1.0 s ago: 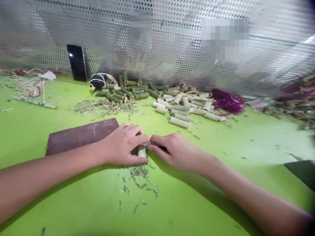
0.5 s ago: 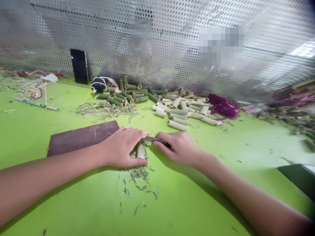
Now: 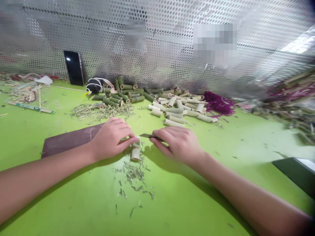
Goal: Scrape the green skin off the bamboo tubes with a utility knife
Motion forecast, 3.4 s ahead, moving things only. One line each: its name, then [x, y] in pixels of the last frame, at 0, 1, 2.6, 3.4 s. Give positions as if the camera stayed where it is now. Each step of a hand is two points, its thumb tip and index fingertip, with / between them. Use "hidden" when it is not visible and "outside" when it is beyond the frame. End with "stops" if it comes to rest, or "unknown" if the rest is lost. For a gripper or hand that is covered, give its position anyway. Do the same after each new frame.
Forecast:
partly scraped bamboo tube: [135, 150] [136, 146] [152, 120] [141, 134]
red and black utility knife: [156, 138] [153, 145] [169, 128] [154, 136]
small heap of green bamboo shavings: [133, 175] [133, 175] [133, 167] [133, 118]
left hand: [140, 140]/[132, 141] [141, 161]/[140, 134] outside [118, 129]/[116, 126]
right hand: [151, 137]/[153, 139] [145, 146]/[142, 136] [164, 125]/[159, 122] [152, 136]/[150, 136]

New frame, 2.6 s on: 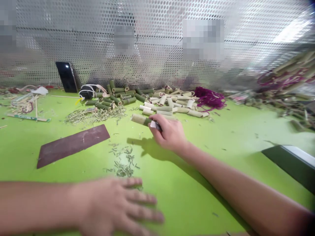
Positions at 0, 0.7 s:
partly scraped bamboo tube: [141, 120] [133, 134]
red and black utility knife: [157, 127] [145, 135]
small heap of green bamboo shavings: [124, 165] [123, 120]
left hand: outside [108, 131]/[107, 129]
right hand: [152, 123]/[148, 121] [142, 135]/[142, 135]

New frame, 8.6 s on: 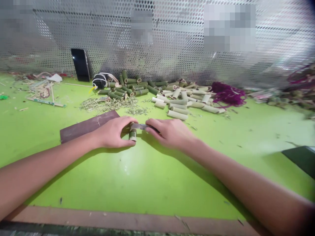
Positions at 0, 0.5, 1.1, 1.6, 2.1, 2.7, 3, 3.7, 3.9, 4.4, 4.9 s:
partly scraped bamboo tube: [133, 132] [135, 137] [135, 137] [135, 139] [135, 138] [135, 137] [134, 136] [135, 137] [135, 136] [134, 138] [135, 135]
red and black utility knife: [150, 128] [148, 133] [147, 133] [147, 134] [149, 136] [148, 137] [151, 138] [149, 134] [149, 134] [149, 138] [148, 139]
left hand: [135, 143]/[138, 125] [138, 144]/[140, 128] [140, 146]/[140, 128] [140, 146]/[140, 130] [140, 146]/[137, 136] [139, 143]/[136, 137] [138, 143]/[139, 130] [139, 144]/[141, 130] [140, 145]/[140, 130] [139, 144]/[139, 136] [138, 144]/[138, 139]
right hand: [145, 129]/[148, 130] [144, 133]/[146, 134] [142, 134]/[144, 135] [143, 136]/[145, 136] [144, 139]/[147, 141] [144, 140]/[147, 142] [148, 139]/[149, 141] [145, 135]/[146, 136] [145, 135]/[145, 137] [144, 140]/[146, 143] [144, 141]/[146, 144]

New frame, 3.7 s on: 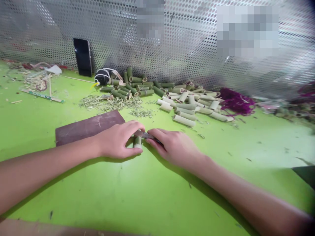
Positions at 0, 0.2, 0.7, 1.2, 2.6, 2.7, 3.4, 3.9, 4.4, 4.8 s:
left hand: [142, 150]/[144, 133] [143, 150]/[143, 133] [141, 149]/[142, 140] [141, 150]/[140, 143] [141, 149]/[146, 129] [142, 150]/[145, 130] [144, 149]/[140, 135] [142, 148]/[142, 136] [143, 148]/[141, 139] [143, 148]/[143, 133]
right hand: [148, 139]/[148, 140] [148, 139]/[148, 142] [148, 146]/[149, 149] [147, 147]/[148, 149] [148, 139]/[149, 140] [147, 139]/[148, 139] [145, 139]/[148, 142] [149, 145]/[150, 148] [148, 145]/[149, 148] [147, 145]/[149, 148]

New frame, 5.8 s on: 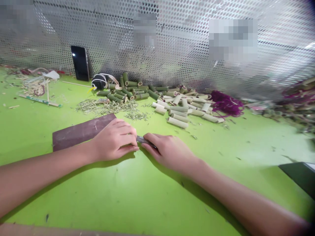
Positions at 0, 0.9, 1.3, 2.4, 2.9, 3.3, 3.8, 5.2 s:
left hand: [140, 147]/[134, 147] [137, 153]/[138, 131] [136, 151]/[134, 139] [139, 145]/[137, 141] [127, 122]/[131, 118] [139, 152]/[140, 133] [138, 151]/[138, 138] [138, 141]/[138, 144]
right hand: [142, 144]/[145, 147] [143, 141]/[146, 144] [142, 143]/[146, 147] [142, 142]/[144, 144] [142, 141]/[144, 144] [143, 142]/[146, 144] [144, 144]/[147, 149] [147, 148]/[148, 153]

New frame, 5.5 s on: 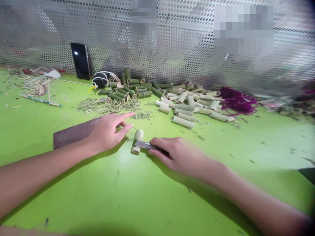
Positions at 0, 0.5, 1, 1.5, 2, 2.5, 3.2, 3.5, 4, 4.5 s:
red and black utility knife: [154, 147] [154, 144] [152, 140] [153, 141] [157, 145] [152, 144] [154, 145] [154, 147] [153, 139] [153, 142]
left hand: [132, 125]/[136, 120] [140, 152]/[144, 134] [143, 153]/[142, 135] [143, 152]/[140, 138] [143, 152]/[143, 140] [143, 151]/[143, 134] [143, 151]/[143, 139] [142, 151]/[143, 144] [146, 159]/[146, 131] [143, 155]/[141, 140]
right hand: [150, 149]/[151, 153] [150, 145]/[153, 149] [148, 141]/[151, 144] [147, 142]/[149, 145] [150, 147]/[151, 150] [147, 145]/[149, 148] [149, 147]/[150, 149] [149, 149]/[150, 152] [149, 141]/[150, 143] [147, 144]/[149, 146]

